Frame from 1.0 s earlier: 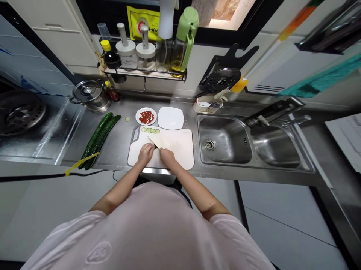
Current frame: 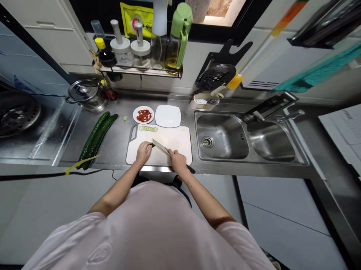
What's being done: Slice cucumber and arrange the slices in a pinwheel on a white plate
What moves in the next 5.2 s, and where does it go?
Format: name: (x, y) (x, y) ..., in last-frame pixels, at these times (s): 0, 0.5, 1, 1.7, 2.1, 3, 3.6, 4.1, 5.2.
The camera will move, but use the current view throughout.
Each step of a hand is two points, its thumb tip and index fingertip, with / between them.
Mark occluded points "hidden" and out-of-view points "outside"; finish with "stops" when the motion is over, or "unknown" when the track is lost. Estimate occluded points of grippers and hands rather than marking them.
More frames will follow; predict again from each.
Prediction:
kitchen knife with black handle: (167, 151) (166, 152) (167, 154) (171, 154) (174, 151) (174, 147) stops
dark green cucumber end piece: (152, 145) (152, 144) (152, 144) (152, 144) (152, 144) (143, 137) (127, 123) stops
round cucumber slice: hidden (165, 146) (163, 148) (158, 130) stops
left hand: (151, 146)/(152, 144) (142, 139)/(142, 136) (163, 149)/(163, 148) (156, 130)/(157, 129) (155, 128)/(155, 128) (145, 139)/(143, 134) (130, 125)/(126, 122) (130, 124)/(127, 120) (131, 122)/(128, 118)
right hand: (173, 156)/(170, 151) (174, 152)/(172, 152) (171, 155)/(169, 153) (176, 156)/(176, 154) (178, 155)/(178, 153) (177, 153)/(176, 152) stops

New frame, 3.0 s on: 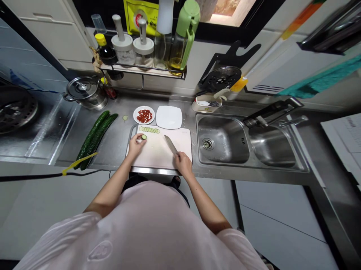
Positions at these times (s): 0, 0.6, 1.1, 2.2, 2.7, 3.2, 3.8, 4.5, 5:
kitchen knife with black handle: (174, 149) (174, 149) (174, 149) (173, 148) (175, 147) (175, 147) (172, 150) (161, 153) (160, 154)
dark green cucumber end piece: (143, 138) (126, 123) stops
round cucumber slice: (158, 131) (158, 131) (158, 131) (158, 131) (158, 131) (158, 132) (150, 142) (148, 144) (148, 144)
left hand: (145, 141)/(143, 135) (130, 125)/(125, 121) (130, 123)/(127, 119) (131, 122)/(128, 118) (157, 132)/(158, 129) (157, 132)/(159, 131) (148, 141)/(148, 140) (144, 143)/(144, 140) (145, 143)/(144, 141)
right hand: (177, 156)/(176, 154) (177, 156)/(176, 154) (177, 155)/(176, 155) (176, 154)/(175, 153) (177, 153)/(176, 155) (177, 154)/(176, 155) (174, 155)/(174, 156) (165, 158)/(165, 158) (168, 159)/(164, 158)

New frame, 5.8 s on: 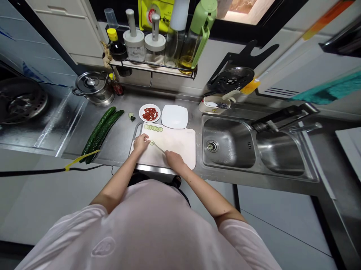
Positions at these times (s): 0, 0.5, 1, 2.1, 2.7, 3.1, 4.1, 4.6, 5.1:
kitchen knife with black handle: (163, 151) (163, 151) (165, 153) (163, 151) (163, 151) (165, 152) (164, 152) (166, 155) (173, 156)
right hand: (170, 157)/(167, 156) (170, 156)/(167, 156) (172, 159)/(169, 158) (170, 156)/(167, 156) (170, 156)/(167, 156) (173, 159)/(170, 158) (171, 157)/(168, 157) (174, 162)/(171, 161) (177, 162)/(177, 162)

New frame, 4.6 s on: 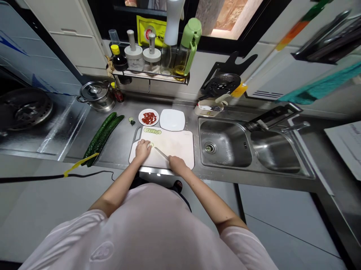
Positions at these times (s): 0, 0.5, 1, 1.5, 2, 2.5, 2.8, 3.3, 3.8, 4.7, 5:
kitchen knife with black handle: (165, 156) (172, 157) (174, 154) (175, 154) (176, 152) (178, 151) (176, 151) (170, 153) (166, 154) stops
round cucumber slice: (151, 145) (152, 145) (149, 136) (143, 133) hidden hidden hidden (146, 135) stops
round cucumber slice: (160, 132) (160, 132) (160, 132) (160, 132) (160, 132) (160, 132) (159, 133) (156, 144) stops
left hand: (151, 146)/(150, 143) (151, 145)/(151, 145) (147, 137)/(148, 135) (144, 135)/(145, 133) (157, 134)/(157, 131) (160, 132)/(161, 130) (159, 133)/(159, 132) (154, 143)/(155, 142) stops
right hand: (173, 162)/(170, 161) (176, 162)/(176, 162) (178, 160)/(177, 161) (179, 160)/(178, 161) (179, 158)/(179, 158) (181, 158)/(181, 155) (179, 158)/(180, 155) (174, 159)/(174, 157) (171, 160)/(170, 158) stops

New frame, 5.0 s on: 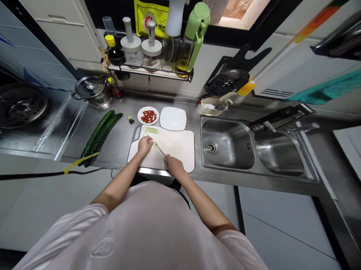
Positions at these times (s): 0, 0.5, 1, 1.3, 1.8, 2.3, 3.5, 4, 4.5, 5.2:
kitchen knife with black handle: (165, 155) (164, 156) (162, 154) (163, 155) (163, 154) (165, 156) (163, 154) (165, 155) (166, 158) (177, 157)
right hand: (170, 162)/(168, 160) (171, 165)/(168, 162) (168, 163)/(165, 159) (168, 163)/(165, 160) (168, 161)/(165, 158) (170, 164)/(168, 161) (168, 161)/(166, 158) (170, 164)/(168, 161) (172, 166)/(169, 163) (178, 162)/(179, 154)

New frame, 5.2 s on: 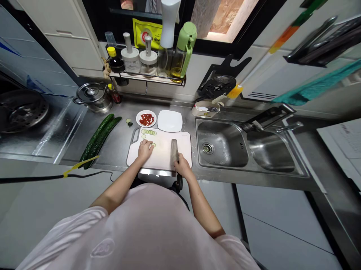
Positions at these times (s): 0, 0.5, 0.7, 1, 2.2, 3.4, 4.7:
kitchen knife with black handle: (175, 157) (173, 156) (172, 155) (171, 154) (174, 156) (173, 155) (167, 158)
round cucumber slice: (153, 145) (153, 145) (149, 140) (144, 137) hidden hidden hidden
round cucumber slice: (155, 133) (155, 133) (155, 133) (155, 133) (155, 133) (155, 134) (155, 143)
left hand: (153, 146)/(153, 143) (152, 145)/(152, 144) (148, 140)/(147, 140) (142, 137)/(142, 136) (145, 136)/(145, 135) (153, 133)/(155, 133) (151, 141)/(153, 139)
right hand: (176, 161)/(177, 154) (174, 163)/(177, 151) (176, 165)/(175, 151) (176, 164)/(173, 151) (176, 163)/(179, 165) (176, 164)/(179, 165) (170, 165)/(173, 165)

